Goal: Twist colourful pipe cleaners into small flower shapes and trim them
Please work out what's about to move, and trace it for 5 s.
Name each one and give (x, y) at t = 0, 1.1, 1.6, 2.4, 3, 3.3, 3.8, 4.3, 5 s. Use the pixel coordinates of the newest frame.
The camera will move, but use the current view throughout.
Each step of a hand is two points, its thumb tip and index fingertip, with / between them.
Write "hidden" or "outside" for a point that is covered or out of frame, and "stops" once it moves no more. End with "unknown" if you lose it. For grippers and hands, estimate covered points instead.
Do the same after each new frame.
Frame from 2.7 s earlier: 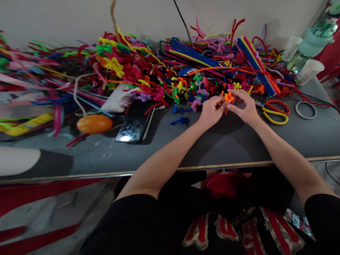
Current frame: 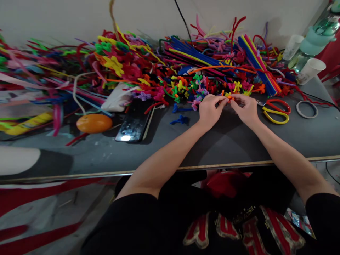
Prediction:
right hand: (229, 101)/(227, 98) (228, 101)/(228, 100) (232, 99)/(227, 97) (228, 101)/(230, 89) (228, 101)/(231, 87) (227, 102)/(231, 87) (229, 97)/(233, 95) (231, 100)/(229, 99) (231, 101)/(230, 99)

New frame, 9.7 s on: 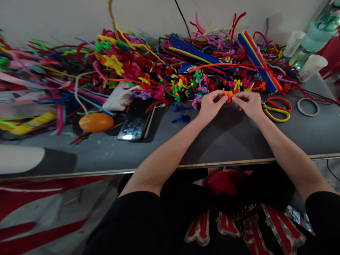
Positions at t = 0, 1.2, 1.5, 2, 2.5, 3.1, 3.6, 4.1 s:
left hand: (228, 96)/(228, 97) (230, 97)/(229, 100) (230, 96)/(227, 102) (230, 95)/(227, 102) (222, 84)/(228, 99) (230, 96)/(228, 100) (232, 99)/(231, 95) (229, 95)/(227, 98)

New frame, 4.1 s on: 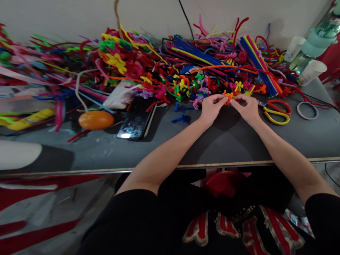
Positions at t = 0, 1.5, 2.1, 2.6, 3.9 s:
left hand: (229, 97)/(228, 100) (230, 105)/(236, 100) (231, 99)/(231, 100) (227, 102)/(228, 103) (230, 100)/(229, 101)

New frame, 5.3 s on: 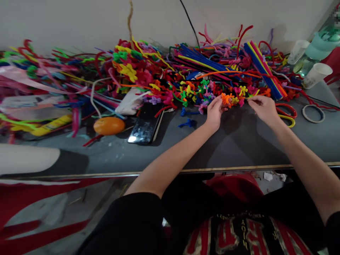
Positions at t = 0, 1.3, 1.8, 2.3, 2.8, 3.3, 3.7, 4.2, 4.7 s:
orange pipe cleaner flower: (226, 101) (232, 105) (233, 107) (233, 109) (233, 110) (230, 109) (231, 112) stops
red and yellow handled scissors: (283, 113) (268, 114) (259, 123) (255, 122) (258, 122) (264, 120) (261, 124) stops
left hand: (222, 97)/(225, 95) (233, 103)/(234, 105) (234, 102)/(233, 111) (236, 104)/(234, 110) (238, 105)/(235, 111) (237, 105)/(235, 109) (239, 110)/(237, 114) stops
right hand: (249, 101)/(247, 103) (268, 115)/(264, 123) (255, 133)/(258, 135) (254, 129)/(259, 134) (252, 126)/(266, 135) (262, 126)/(270, 133) (263, 131)/(267, 138) (260, 130)/(272, 136) (256, 131)/(275, 140)

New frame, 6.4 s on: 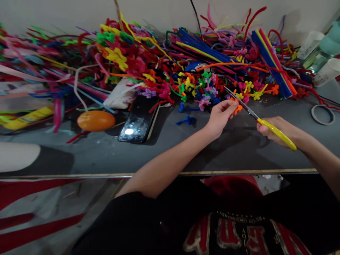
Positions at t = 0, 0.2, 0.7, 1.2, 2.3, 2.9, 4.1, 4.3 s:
red and yellow handled scissors: (261, 121) (262, 121) (266, 117) (269, 122) (268, 120) (266, 123) stops
right hand: (256, 127)/(265, 135) (255, 126)/(267, 135) (257, 117)/(272, 132) (271, 131)/(271, 137) (260, 128)/(266, 127) (259, 131)/(269, 134) (256, 130)/(267, 134) (256, 128)/(267, 134)

